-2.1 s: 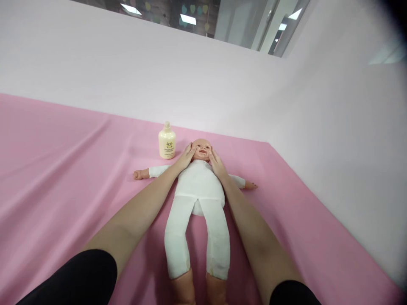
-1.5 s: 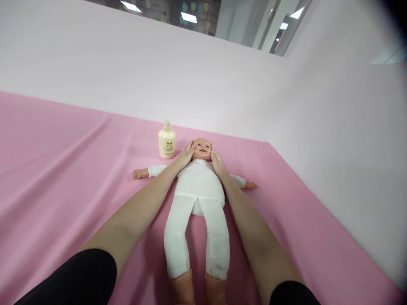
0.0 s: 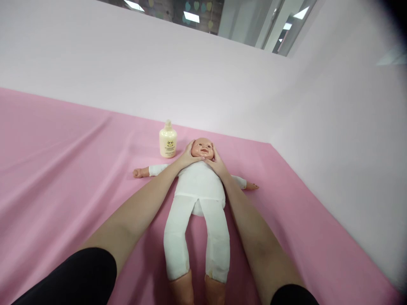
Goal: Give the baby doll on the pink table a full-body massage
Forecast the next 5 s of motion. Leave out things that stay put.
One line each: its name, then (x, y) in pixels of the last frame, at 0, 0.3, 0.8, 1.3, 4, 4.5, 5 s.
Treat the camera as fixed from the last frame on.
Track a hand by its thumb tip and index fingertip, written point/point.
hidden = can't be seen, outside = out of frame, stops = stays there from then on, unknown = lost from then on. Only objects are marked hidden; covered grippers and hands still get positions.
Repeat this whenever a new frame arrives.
left hand: (204, 159)/(194, 139) (203, 159)/(194, 139) (196, 158)/(194, 140) (193, 158)/(194, 140) (204, 147)/(200, 138) (201, 150)/(197, 139) (193, 157)/(196, 141)
right hand: (203, 158)/(214, 143) (203, 159)/(214, 144) (207, 160)/(213, 142) (212, 156)/(213, 144) (206, 159)/(212, 143) (206, 161)/(213, 144) unknown

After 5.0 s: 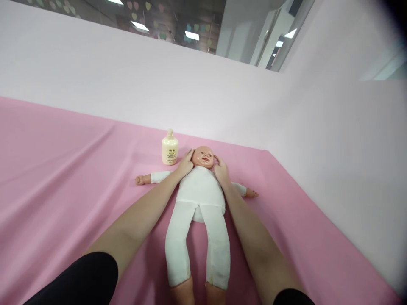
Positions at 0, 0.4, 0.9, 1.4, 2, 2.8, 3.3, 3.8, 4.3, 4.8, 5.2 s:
left hand: (194, 164)/(197, 149) (182, 138)/(191, 128) (181, 135)/(185, 135) (221, 190)/(225, 186) (210, 184)/(213, 175) unknown

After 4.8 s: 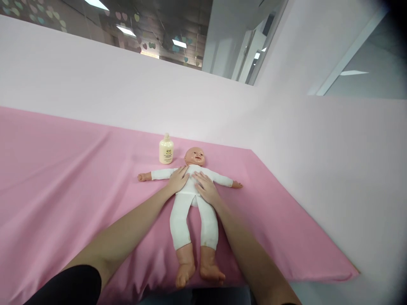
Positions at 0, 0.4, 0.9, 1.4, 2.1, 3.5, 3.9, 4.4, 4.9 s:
left hand: (188, 173)/(188, 166) (180, 171)/(178, 169) (173, 171)/(169, 171) (173, 172)/(169, 171) (191, 177)/(193, 170) (185, 171)/(188, 167) (184, 171)/(186, 168) (187, 175)/(187, 168) (187, 174)/(185, 168)
right hand: (195, 184)/(191, 175) (213, 178)/(215, 173) (203, 182)/(205, 173) (167, 241)/(158, 225) (207, 180)/(207, 172) (190, 199)/(187, 184) (171, 239)/(167, 204) (189, 183)/(188, 174) (203, 174)/(207, 168)

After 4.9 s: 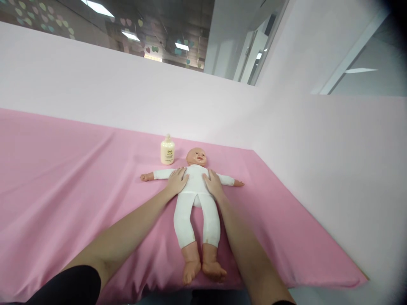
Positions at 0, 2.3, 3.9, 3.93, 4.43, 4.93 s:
left hand: (187, 175)/(186, 169) (161, 162)/(153, 157) (175, 162)/(171, 154) (175, 162)/(171, 154) (186, 170)/(187, 162) (163, 160)/(161, 158)
right hand: (204, 174)/(208, 169) (232, 172)/(242, 168) (223, 171)/(228, 162) (221, 171)/(225, 161) (213, 174)/(214, 164) (231, 171)/(238, 163)

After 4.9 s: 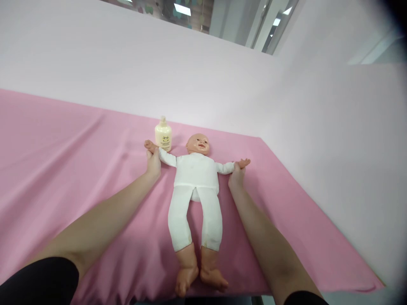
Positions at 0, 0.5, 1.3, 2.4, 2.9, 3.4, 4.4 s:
left hand: (157, 148)/(155, 145) (187, 164)/(191, 155) unknown
right hand: (236, 162)/(244, 153) (209, 168)/(208, 157) (235, 162)/(247, 156) (230, 161)/(240, 152) (227, 162)/(238, 151) (214, 169)/(209, 158) (226, 161)/(235, 150)

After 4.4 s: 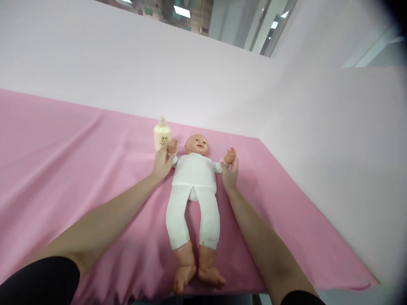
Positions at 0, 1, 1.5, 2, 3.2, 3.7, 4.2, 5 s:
left hand: (175, 153)/(174, 143) (159, 148)/(154, 143) (182, 162)/(190, 158) (162, 148)/(158, 144) (163, 150)/(161, 141) (179, 158)/(182, 148) (175, 155)/(177, 145) (178, 158)/(182, 148)
right hand: (224, 162)/(232, 150) (231, 161)/(243, 156) (213, 168)/(207, 157) (228, 160)/(239, 153) (226, 162)/(233, 150) (215, 164)/(214, 153) (220, 162)/(223, 150) (215, 164)/(214, 153)

